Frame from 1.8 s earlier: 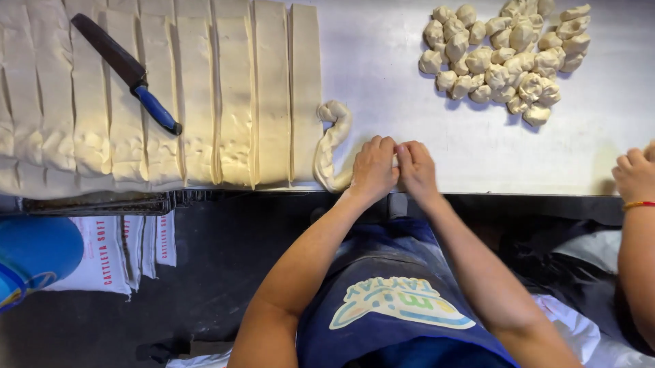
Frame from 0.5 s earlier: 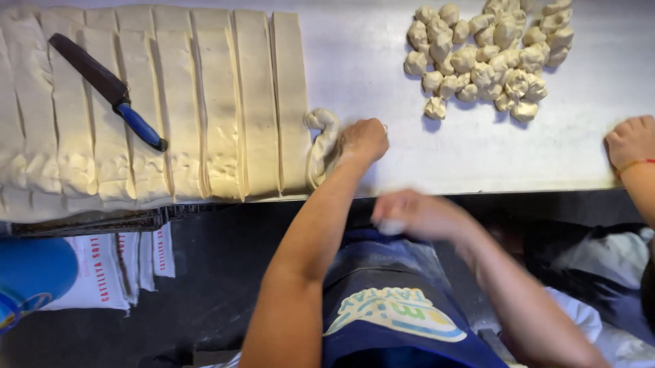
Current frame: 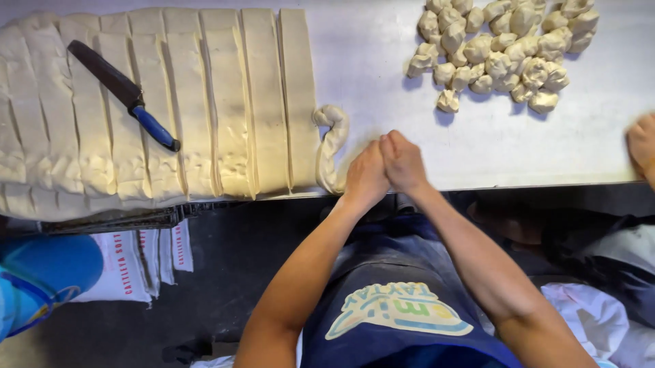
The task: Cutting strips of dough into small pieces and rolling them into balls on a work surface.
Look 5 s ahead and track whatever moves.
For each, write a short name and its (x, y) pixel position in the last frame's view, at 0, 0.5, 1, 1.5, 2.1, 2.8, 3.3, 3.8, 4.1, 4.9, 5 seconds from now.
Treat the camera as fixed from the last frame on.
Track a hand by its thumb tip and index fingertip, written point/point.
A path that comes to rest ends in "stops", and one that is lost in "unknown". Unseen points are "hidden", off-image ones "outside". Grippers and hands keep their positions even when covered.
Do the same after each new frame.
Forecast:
twisted dough rope: (327, 158) (333, 153) (338, 151) (334, 149) (333, 140) (355, 148) (402, 147) (388, 152) (374, 152) (380, 146) (350, 150)
left hand: (391, 168)/(387, 152) (380, 160)/(375, 143) (399, 144)/(396, 140) (386, 168)/(378, 139) (369, 158)/(367, 146) (408, 185)/(422, 137) (406, 163)/(394, 137) (419, 163)/(416, 144) (418, 165)/(418, 149) (400, 155)/(395, 140) (392, 154)/(388, 140)
right hand: (386, 135)/(387, 147) (419, 122)/(421, 113) (400, 168)/(402, 180) (386, 136)/(385, 148) (394, 131)/(389, 133) (433, 135)/(453, 97) (423, 159)/(426, 133) (447, 136)/(437, 138) (427, 135)/(424, 145) (453, 110)/(455, 107) (404, 125)/(400, 131)

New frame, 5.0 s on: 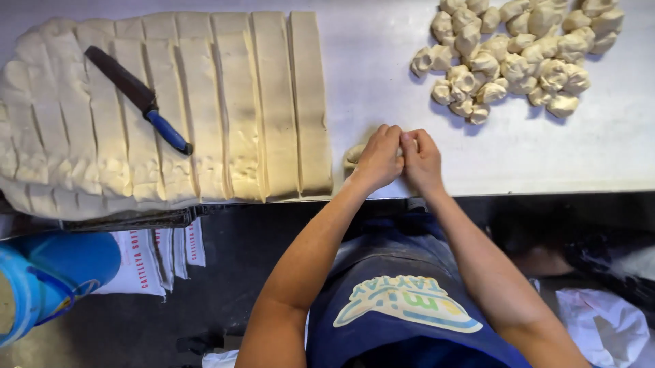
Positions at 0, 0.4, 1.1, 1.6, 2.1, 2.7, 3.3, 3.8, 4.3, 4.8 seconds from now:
twisted dough rope: (360, 156) (364, 155) (356, 152) (360, 136) (384, 154) (374, 112) (383, 147) (381, 130) (379, 116) hidden
left hand: (403, 161)/(399, 147) (419, 154)/(414, 151) (391, 162)/(390, 137) (414, 167)/(399, 131) (378, 172)/(372, 152) (381, 115)/(377, 123) (384, 152)/(383, 137) (383, 156)/(377, 144) (387, 110)/(375, 119) (409, 154)/(387, 152)
right hand: (416, 132)/(412, 138) (426, 138)/(426, 150) (390, 129)/(393, 142) (416, 143)/(431, 122) (399, 148)/(395, 141) (382, 219)/(382, 223) (396, 127)/(387, 132) (378, 126)/(381, 137) (404, 173)/(391, 169) (488, 77)/(502, 55)

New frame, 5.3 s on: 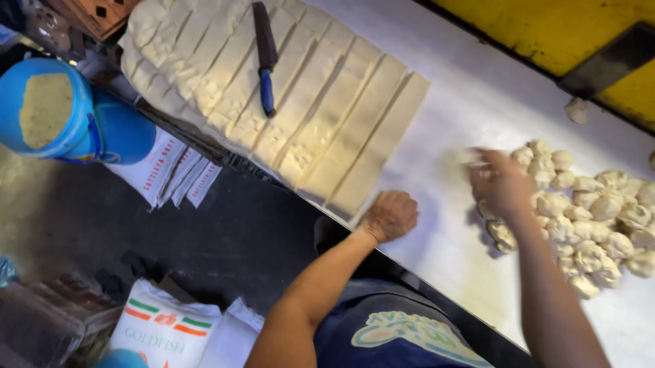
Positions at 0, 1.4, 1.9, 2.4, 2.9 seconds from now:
flat dough strip: (381, 146) (381, 146) (415, 232) (443, 248) (444, 245)
left hand: (417, 213)/(408, 210) (296, 89)/(295, 88) (350, 189)/(350, 173) (417, 221)/(423, 200) (408, 227)/(406, 207)
right hand: (473, 166)/(478, 158) (299, 168)/(292, 170) (472, 271)/(462, 271) (411, 237)/(421, 217) (404, 239)/(424, 215)

